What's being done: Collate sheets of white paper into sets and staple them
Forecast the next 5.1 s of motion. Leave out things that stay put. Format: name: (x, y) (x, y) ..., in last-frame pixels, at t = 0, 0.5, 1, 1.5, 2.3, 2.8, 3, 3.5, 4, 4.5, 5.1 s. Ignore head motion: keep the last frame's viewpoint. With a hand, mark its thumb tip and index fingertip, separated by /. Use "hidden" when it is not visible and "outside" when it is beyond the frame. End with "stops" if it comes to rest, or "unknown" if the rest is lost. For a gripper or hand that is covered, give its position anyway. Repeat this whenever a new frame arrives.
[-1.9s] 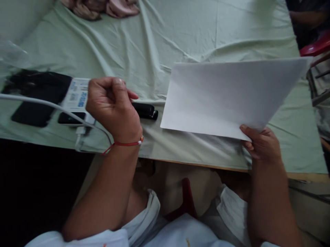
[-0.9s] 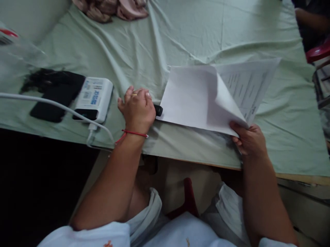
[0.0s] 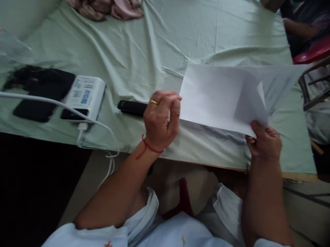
stack of white paper sheets: (229, 97) (237, 104) (236, 109) (239, 103) (234, 101) (248, 100) (247, 112) (242, 98) (243, 120) (235, 105) (234, 101)
left hand: (178, 100)/(181, 101) (201, 109)/(192, 113) (202, 111)/(190, 119) (205, 107)/(189, 118) (201, 101)/(192, 107) (199, 106)/(190, 110) (200, 111)/(193, 105) (200, 123)/(193, 114) (202, 120)/(193, 118) (201, 112)/(197, 110) (204, 114)/(196, 111)
right hand: (246, 120)/(256, 126) (257, 127)/(263, 130) (262, 125)/(263, 126) (264, 122)/(265, 125) (262, 123)/(263, 124) (258, 127)/(274, 123) (265, 128)/(282, 123) (253, 131)/(269, 124) (249, 131)/(261, 129) (254, 124)/(259, 123) (248, 126)/(253, 123)

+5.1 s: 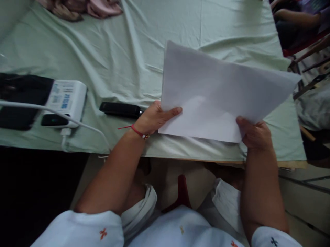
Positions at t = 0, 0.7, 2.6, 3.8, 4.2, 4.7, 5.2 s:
stack of white paper sheets: (218, 95) (229, 90) (200, 95) (186, 99) (205, 91) (227, 95) (227, 98)
black stapler: (122, 110) (122, 110) (122, 110) (136, 112) (122, 111) stops
left hand: (186, 110)/(181, 108) (189, 115)/(184, 115) unknown
right hand: (235, 118)/(241, 115) (244, 114)/(250, 111) (219, 120)/(226, 125) (208, 115)/(213, 120) (227, 114)/(234, 119) (249, 121)/(253, 125) (253, 114)/(256, 120)

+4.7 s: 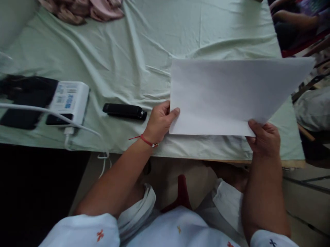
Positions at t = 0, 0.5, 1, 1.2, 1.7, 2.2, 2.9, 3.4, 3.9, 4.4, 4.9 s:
stack of white paper sheets: (224, 95) (225, 98) (225, 94) (228, 91) (227, 90) (218, 94) (221, 100) (222, 104) (224, 122) (224, 95) (231, 91)
left hand: (182, 104)/(179, 105) (189, 106)/(177, 115) (187, 102)/(174, 117) (191, 106)/(177, 116) (177, 90)/(176, 110) (183, 101)/(179, 106) (181, 112)/(175, 109) (182, 123)/(179, 114) (182, 120)/(183, 121) (187, 115)/(186, 107) (195, 126)/(181, 129)
right hand: (246, 120)/(251, 125) (250, 114)/(254, 120) (249, 112)/(255, 120) (250, 111)/(258, 121) (250, 111)/(258, 121) (242, 121)/(247, 119) (236, 124)/(248, 117) (235, 125)/(246, 118) (233, 125)/(240, 121) (240, 120)/(250, 115) (253, 117)/(260, 112)

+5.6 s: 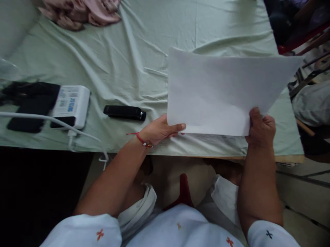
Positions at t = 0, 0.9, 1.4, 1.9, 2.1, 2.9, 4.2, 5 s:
stack of white paper sheets: (221, 93) (211, 94) (210, 97) (196, 99) (190, 101) (184, 97) (217, 106) (227, 104)
black stapler: (125, 113) (125, 113) (125, 113) (125, 113) (125, 113) (134, 113) (127, 112) (127, 112)
left hand: (189, 129)/(182, 126) (179, 122)/(165, 127) (164, 113)/(162, 118) (100, 90)/(106, 89) (121, 94)/(126, 92) (137, 101)/(135, 93) (184, 114)/(182, 116) (194, 114)/(180, 123)
right hand: (254, 106)/(251, 113) (226, 120)/(237, 120) (226, 114)/(236, 119) (213, 116)/(224, 122) (209, 116)/(219, 123) (203, 114)/(212, 121) (239, 119)/(245, 122) (253, 116)/(257, 119)

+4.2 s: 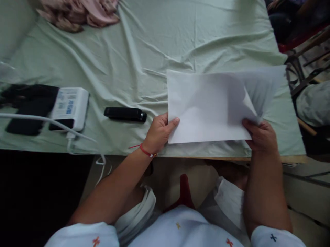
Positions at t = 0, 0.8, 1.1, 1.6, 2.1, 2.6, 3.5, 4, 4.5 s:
stack of white paper sheets: (217, 106) (227, 105) (225, 103) (226, 99) (221, 102) (223, 103) (223, 114) (220, 103) (209, 103)
left hand: (183, 116)/(182, 117) (193, 116)/(179, 124) (192, 113)/(177, 125) (190, 109)/(179, 125) (186, 109)/(174, 121) (182, 104)/(180, 114) (180, 116)/(177, 105) (176, 120)/(170, 110) (179, 114)/(175, 108)
right hand: (239, 120)/(245, 123) (253, 116)/(257, 119) (256, 114)/(258, 120) (256, 113)/(256, 115) (256, 112)/(255, 115) (263, 110)/(257, 115) unknown

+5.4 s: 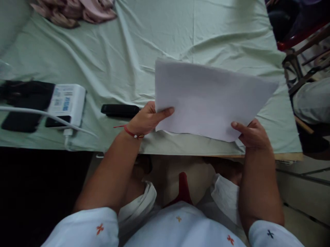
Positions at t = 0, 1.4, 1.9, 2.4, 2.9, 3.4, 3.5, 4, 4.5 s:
stack of white paper sheets: (207, 100) (215, 98) (213, 81) (204, 105) (207, 105) (208, 101) (209, 103) (199, 106) (199, 104)
left hand: (175, 109)/(174, 104) (177, 116)/(175, 115) (171, 113)/(166, 125) (165, 117)/(162, 108) (168, 119)/(167, 123) (168, 115)/(168, 119) (169, 116)/(170, 123) (169, 117)/(166, 132) (168, 123)/(160, 129)
right hand: (229, 123)/(232, 116) (229, 118)/(236, 111) (221, 124)/(229, 113) (219, 128)/(227, 120) (223, 124)/(224, 124) (237, 118)/(238, 126) (236, 119)/(239, 126) (216, 122)/(221, 131) (217, 129)/(219, 127)

